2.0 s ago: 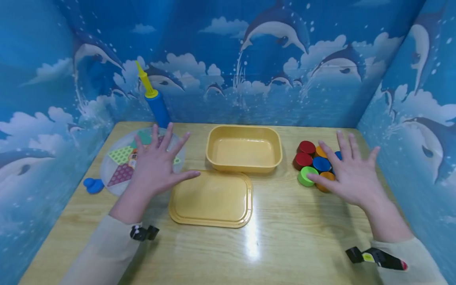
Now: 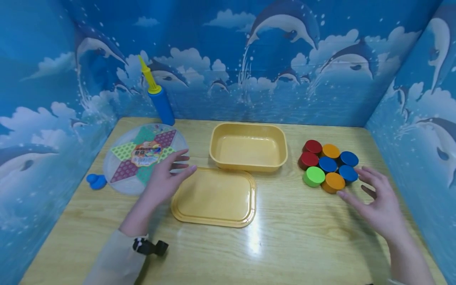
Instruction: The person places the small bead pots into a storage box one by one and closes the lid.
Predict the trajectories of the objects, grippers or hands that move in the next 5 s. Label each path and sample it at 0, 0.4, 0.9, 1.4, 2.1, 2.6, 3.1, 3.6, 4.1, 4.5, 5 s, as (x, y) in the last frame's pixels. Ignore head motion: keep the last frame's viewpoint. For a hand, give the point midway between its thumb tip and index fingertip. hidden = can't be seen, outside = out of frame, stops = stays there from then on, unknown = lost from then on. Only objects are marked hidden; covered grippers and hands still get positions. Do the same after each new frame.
orange bead pot: (333, 183) (333, 183) (333, 183) (333, 183) (333, 185) (336, 184) (337, 172) (323, 152) (300, 138) (277, 131) (252, 131)
left hand: (191, 157) (201, 152) (210, 152) stops
right hand: (347, 180) (346, 183) (338, 183) (336, 183) (334, 184) (336, 182) (337, 171) (324, 150) (299, 135) (276, 129) (251, 130)

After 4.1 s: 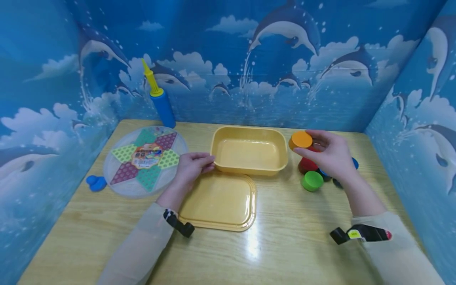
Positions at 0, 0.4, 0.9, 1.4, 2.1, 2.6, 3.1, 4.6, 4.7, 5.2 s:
orange bead pot: (301, 142) (278, 135) (253, 134) (235, 140) (224, 142) stops
right hand: (300, 139) (277, 133) (252, 133) (232, 139) (222, 142) (231, 138) (256, 134) (312, 170) (314, 173) (315, 178)

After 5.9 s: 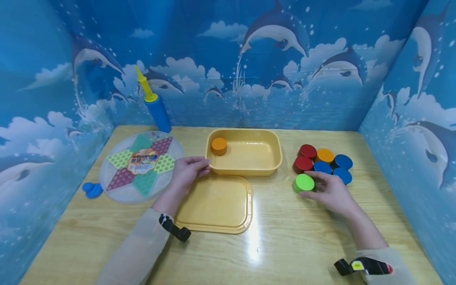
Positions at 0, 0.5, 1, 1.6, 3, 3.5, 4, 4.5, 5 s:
green bead pot: (304, 184) (304, 182) (302, 171) (286, 155) (243, 140) (236, 144) stops
right hand: (302, 182) (302, 181) (300, 171) (284, 154) (241, 140) (234, 144) (232, 146) (238, 143) (257, 140)

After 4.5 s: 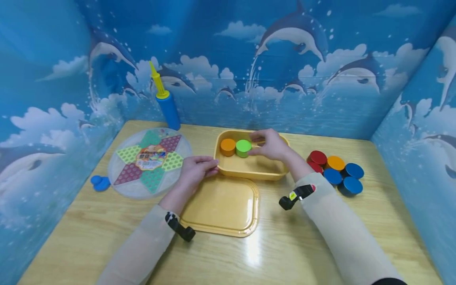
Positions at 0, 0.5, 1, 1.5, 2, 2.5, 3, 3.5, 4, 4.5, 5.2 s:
blue bead pot: (351, 186) (351, 186) (351, 186) (351, 186) (351, 186) (351, 186) (351, 188) (351, 189) (355, 189) (348, 175) (306, 157)
right hand: (248, 145) (268, 144) (293, 148) (315, 155) (344, 167) (354, 178) (350, 186) (347, 187) (352, 187) (345, 173) (303, 154)

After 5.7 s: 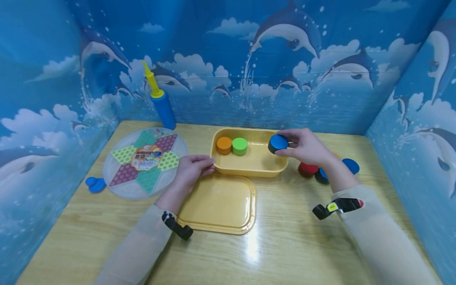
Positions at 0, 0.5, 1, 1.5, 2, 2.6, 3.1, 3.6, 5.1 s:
blue bead pot: (278, 144) (262, 143) (256, 145) stops
blue bead pot: (322, 177) (322, 177) (322, 177) (322, 177) (322, 177) (322, 177) (322, 177) (322, 177) (331, 175)
right hand: (276, 143) (261, 143) (253, 145) (252, 146) (258, 144) (282, 142) (304, 147) (322, 157) (329, 171)

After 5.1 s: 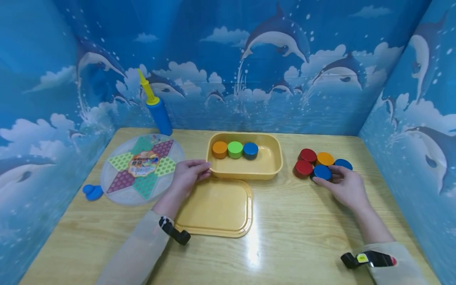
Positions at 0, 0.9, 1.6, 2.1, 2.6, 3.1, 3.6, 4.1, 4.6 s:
blue bead pot: (321, 174) (327, 175) (309, 159) (290, 149) (275, 144) (268, 145) (265, 150) (264, 152) (265, 147)
right hand: (322, 172) (327, 172) (308, 156) (290, 148) (275, 143) (266, 145) (263, 151) (262, 152) (263, 147)

